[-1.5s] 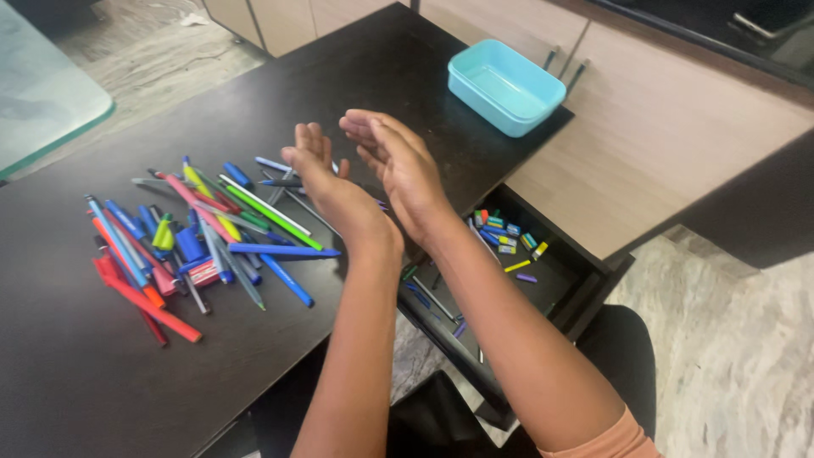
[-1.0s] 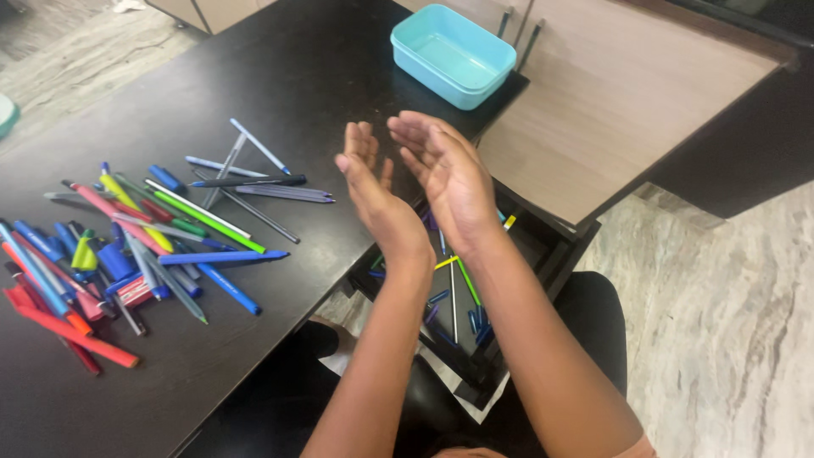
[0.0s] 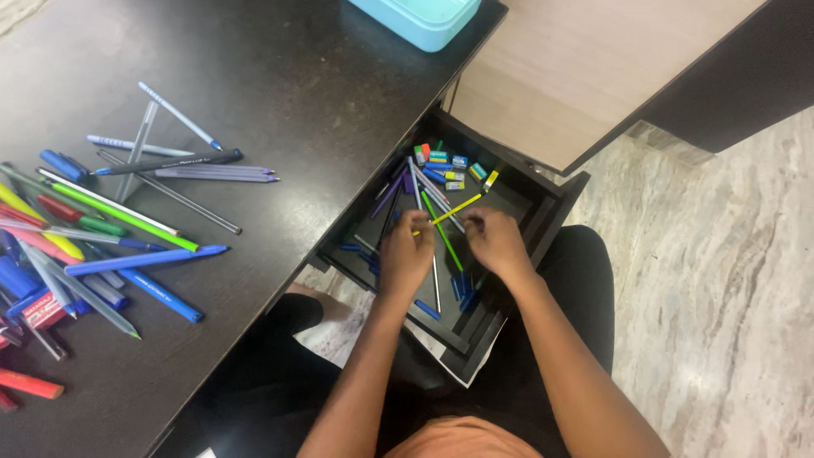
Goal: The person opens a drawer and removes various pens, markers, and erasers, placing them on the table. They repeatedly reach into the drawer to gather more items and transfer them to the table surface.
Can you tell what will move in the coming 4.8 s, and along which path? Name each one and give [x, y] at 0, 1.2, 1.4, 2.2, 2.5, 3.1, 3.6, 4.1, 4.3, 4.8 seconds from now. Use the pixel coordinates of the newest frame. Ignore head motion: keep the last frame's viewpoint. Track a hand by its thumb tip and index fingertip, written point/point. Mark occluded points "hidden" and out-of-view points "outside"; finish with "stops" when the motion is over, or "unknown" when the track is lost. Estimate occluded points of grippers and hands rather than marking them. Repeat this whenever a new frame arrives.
bunch of blue pen caps: [463, 291] [463, 291] [463, 291] [443, 285] [446, 255] [443, 257] [446, 252] [443, 251] [439, 244] [448, 224]
left hand: [428, 223]/[424, 215] [421, 265]/[423, 266] [415, 277]/[417, 273] [419, 276]/[422, 270] [435, 275]/[441, 267] [441, 290]/[442, 285] [443, 290]/[439, 282] [434, 246]/[430, 247] [421, 223]/[431, 221] [406, 210]/[435, 186]
right hand: [468, 225]/[464, 218] [458, 273]/[464, 262] [447, 271]/[448, 247] [455, 264]/[450, 255] [466, 241]/[450, 226] [447, 267]/[441, 242] [451, 266]/[453, 246] [442, 257]/[449, 244] [450, 232]/[448, 223] [483, 203]/[452, 189]

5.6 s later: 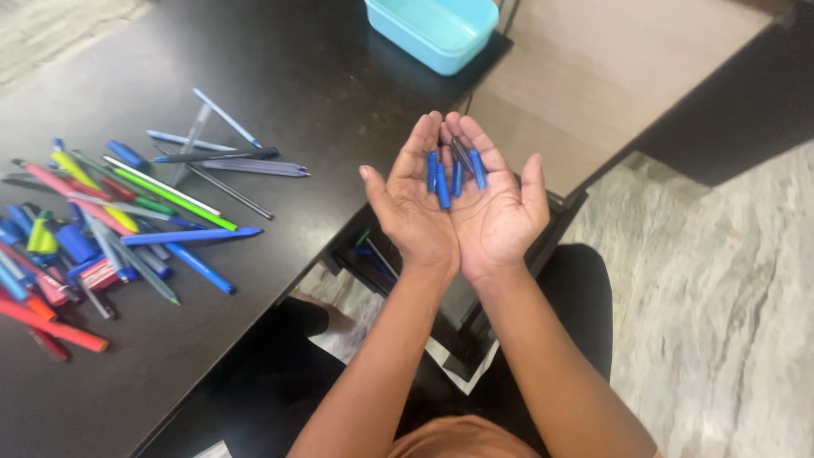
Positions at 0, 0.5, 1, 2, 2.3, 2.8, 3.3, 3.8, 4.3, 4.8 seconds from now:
bunch of blue pen caps: [453, 172] [302, 145] [172, 154] [236, 179] [254, 186] stops
left hand: [358, 168]/[428, 118] [131, 175]/[219, 86] outside/[55, 107] [101, 161]/[179, 85] [235, 155]/[303, 90] [367, 179]/[417, 144] [399, 217]/[418, 200] [443, 252]/[444, 244] [434, 273]/[427, 264] [426, 268]/[425, 257]
right hand: [540, 154]/[464, 121] [361, 95]/[263, 82] [173, 82]/[88, 96] [307, 73]/[218, 69] [426, 98]/[347, 80] [507, 161]/[453, 141] [459, 215]/[441, 213] [467, 278]/[462, 278] [472, 300]/[477, 291] [467, 310]/[467, 305]

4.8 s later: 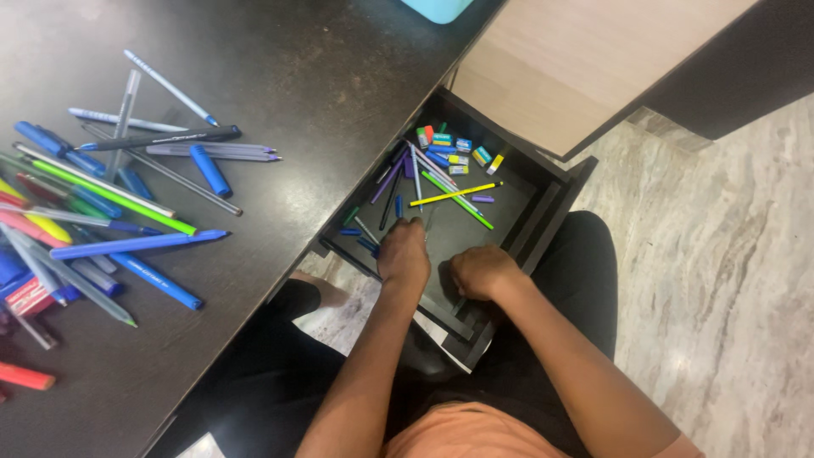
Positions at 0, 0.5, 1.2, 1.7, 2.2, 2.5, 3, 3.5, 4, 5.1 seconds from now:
grey-green pen with blue and purple caps: hidden [447, 236] [421, 207] [398, 224] [401, 233] [409, 229] [423, 213] [412, 210] [424, 209] [431, 192]
left hand: [419, 244]/[418, 232] [429, 251]/[416, 233] [405, 217]/[402, 213] [384, 225]/[380, 217] [375, 227]/[379, 220] [387, 232]/[384, 224] [393, 233]/[396, 226] [389, 226]/[393, 223] [375, 227]/[379, 226] [406, 184]/[419, 167]
right hand: [465, 288]/[465, 282] [452, 242]/[452, 217] [431, 220]/[432, 196] [399, 244]/[394, 203] [407, 257]/[403, 224] [423, 243]/[421, 215] [431, 214]/[437, 211] [406, 216]/[413, 206] [414, 221]/[435, 219] [459, 182]/[435, 172]

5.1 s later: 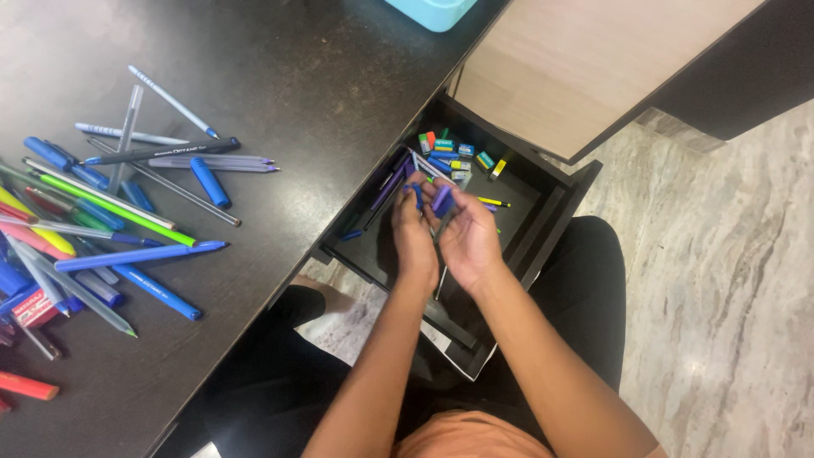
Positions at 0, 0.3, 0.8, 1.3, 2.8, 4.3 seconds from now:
grey-green pen with blue and purple caps: [431, 200] [438, 190] [440, 145] [285, 101] [179, 242] [179, 242]
left hand: [406, 192]/[420, 175] [399, 187]/[433, 161] [360, 146]/[428, 105] [93, 128]/[232, 46] outside [407, 195]/[412, 183]
right hand: [458, 190]/[435, 180] [487, 180]/[443, 167] [537, 127]/[448, 109] [350, 39]/[235, 44] [46, 103]/[3, 120] [455, 221]/[452, 215]

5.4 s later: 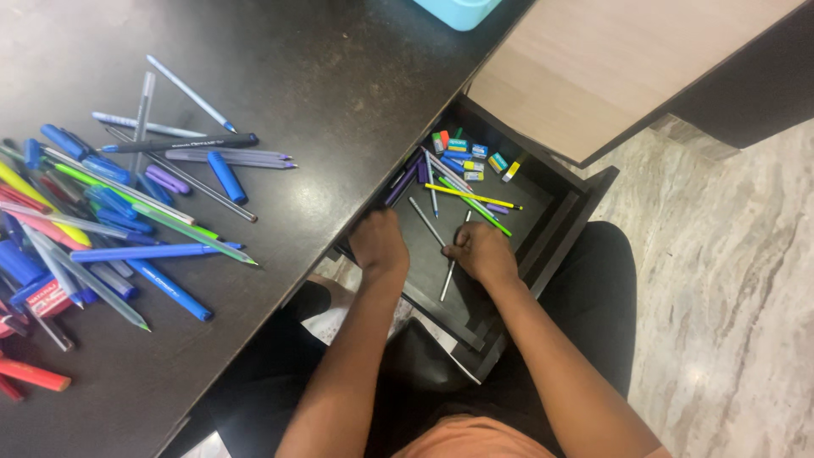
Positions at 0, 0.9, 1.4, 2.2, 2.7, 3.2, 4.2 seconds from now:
purple pen with dark pen and caps: [402, 186] [402, 186] [402, 186] [419, 210] [403, 215] [402, 218] [418, 202]
silver and black striped pencil: [454, 258] [460, 262] [464, 260] [434, 287] stops
left hand: [383, 223]/[386, 224] [398, 213]/[401, 196] [412, 201]/[413, 178] [402, 214]/[399, 198] [395, 219]/[390, 203] [402, 224]/[390, 201] [414, 203]/[409, 198]
right hand: [445, 254]/[462, 248] [445, 254]/[462, 248] [449, 250]/[462, 246] [442, 237]/[433, 211] [428, 244]/[420, 222] [413, 228]/[421, 212] [431, 218]/[431, 202]

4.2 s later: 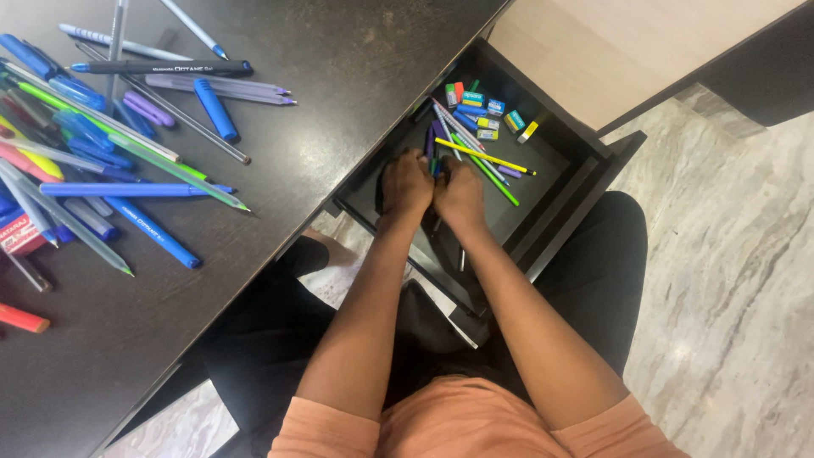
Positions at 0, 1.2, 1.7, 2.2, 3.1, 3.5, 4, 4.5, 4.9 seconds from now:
purple pen with dark pen and caps: [431, 153] [430, 150] [458, 135] [485, 76] outside [19, 120] stops
left hand: [423, 159]/[418, 154] [419, 161]/[425, 157] [406, 130]/[460, 123] [405, 71]/[486, 44] outside outside outside [135, 48]/outside [447, 130]/[458, 126]
right hand: [441, 175]/[442, 158] [435, 170]/[425, 154] [513, 145]/[457, 127] [598, 88]/[491, 43] outside outside outside [472, 16]/outside [505, 134]/[495, 133]

